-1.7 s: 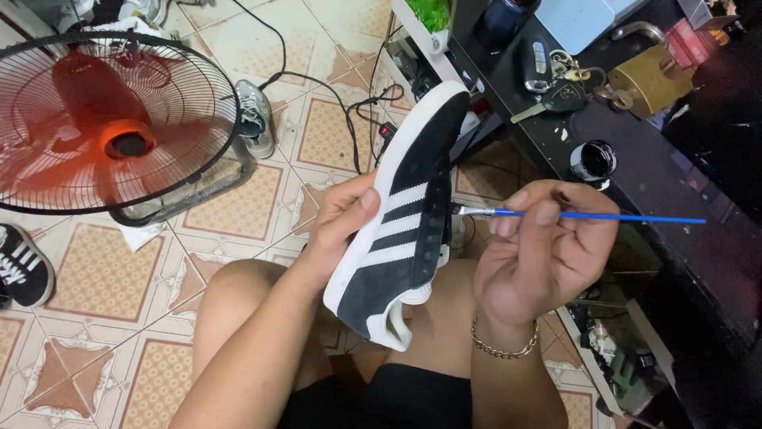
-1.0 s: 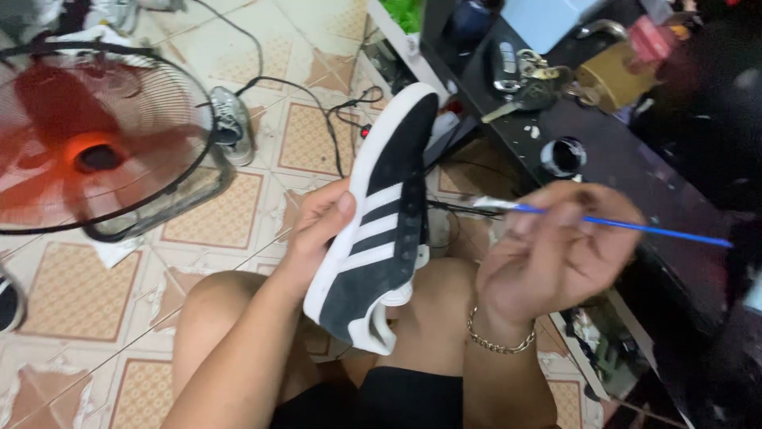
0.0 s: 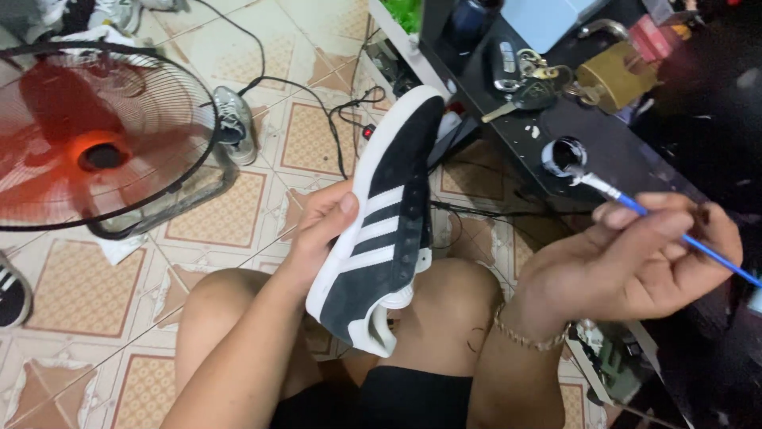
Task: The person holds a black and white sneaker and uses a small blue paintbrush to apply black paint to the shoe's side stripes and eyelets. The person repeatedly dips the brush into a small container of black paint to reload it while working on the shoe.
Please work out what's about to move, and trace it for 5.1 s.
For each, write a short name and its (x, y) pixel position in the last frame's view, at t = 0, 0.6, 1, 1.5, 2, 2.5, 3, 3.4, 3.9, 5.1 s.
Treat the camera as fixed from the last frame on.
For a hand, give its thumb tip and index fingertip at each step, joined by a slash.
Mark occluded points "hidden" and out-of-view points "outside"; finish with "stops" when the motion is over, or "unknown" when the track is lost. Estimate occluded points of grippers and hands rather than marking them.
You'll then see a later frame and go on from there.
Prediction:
small blue paintbrush: (667, 229) (539, 219) (545, 220) (546, 220) (618, 229) (694, 208) (663, 223) (539, 205) (534, 207) (593, 216)
left hand: (354, 200)/(387, 189) (350, 201)/(388, 189) (350, 202)/(388, 190) (347, 199)/(387, 188) (348, 200)/(385, 188) (359, 201)/(387, 185) (358, 199)/(389, 176) (356, 199)/(383, 168) (359, 200)/(384, 167) (359, 202)/(387, 172)
right hand: (669, 214)/(691, 205) (515, 210)/(524, 200) (517, 210)/(527, 201) (518, 212)/(529, 200) (587, 208)/(603, 199) (653, 176)/(681, 167) (663, 205)/(686, 195) (523, 197)/(530, 186) (507, 199)/(520, 186) (576, 199)/(587, 189)

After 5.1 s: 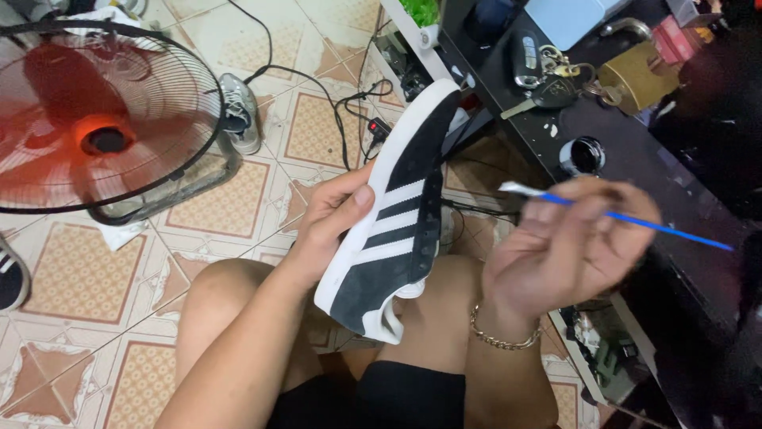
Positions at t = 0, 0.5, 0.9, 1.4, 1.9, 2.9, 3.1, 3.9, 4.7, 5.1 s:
small blue paintbrush: (611, 216) (704, 211) (714, 211) (583, 222) (569, 221) (615, 230) (701, 236) (694, 232) (556, 219) (565, 225)
right hand: (595, 198)/(605, 188) (673, 181)/(698, 176) (676, 175)/(699, 172) (567, 212)/(575, 201) (535, 206)/(545, 200) (578, 208)/(593, 201) (684, 210)/(714, 205) (690, 208)/(709, 203) (524, 207)/(535, 197) (528, 211)/(544, 200)

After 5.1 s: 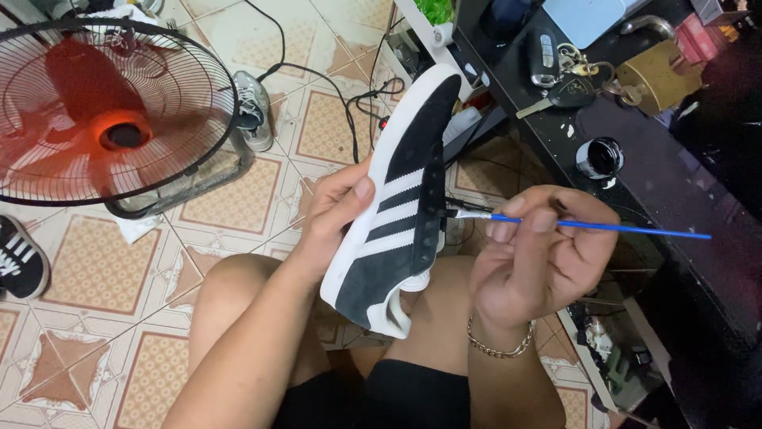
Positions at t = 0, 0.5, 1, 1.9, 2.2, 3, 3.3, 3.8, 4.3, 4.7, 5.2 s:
small blue paintbrush: (576, 225) (576, 223) (739, 224) (575, 215) (546, 208) (546, 208) (551, 211) (553, 211) (739, 234) (730, 217) (639, 238)
left hand: (369, 183)/(401, 159) (367, 183)/(398, 159) (373, 186)/(398, 163) (368, 179)/(390, 153) (366, 179)/(386, 149) (367, 179)/(388, 149) (369, 179)/(388, 147) (370, 181)/(391, 147) (374, 181)/(397, 158) (376, 182)/(400, 166) (360, 180)/(386, 156)
right hand: (539, 210)/(554, 199) (545, 209)/(558, 198) (718, 198)/(744, 192) (560, 205)/(571, 195) (520, 201)/(529, 189) (513, 203)/(524, 189) (514, 203)/(526, 189) (517, 204)/(529, 192) (731, 211)/(759, 205) (694, 183)/(722, 178) (643, 222)/(651, 213)

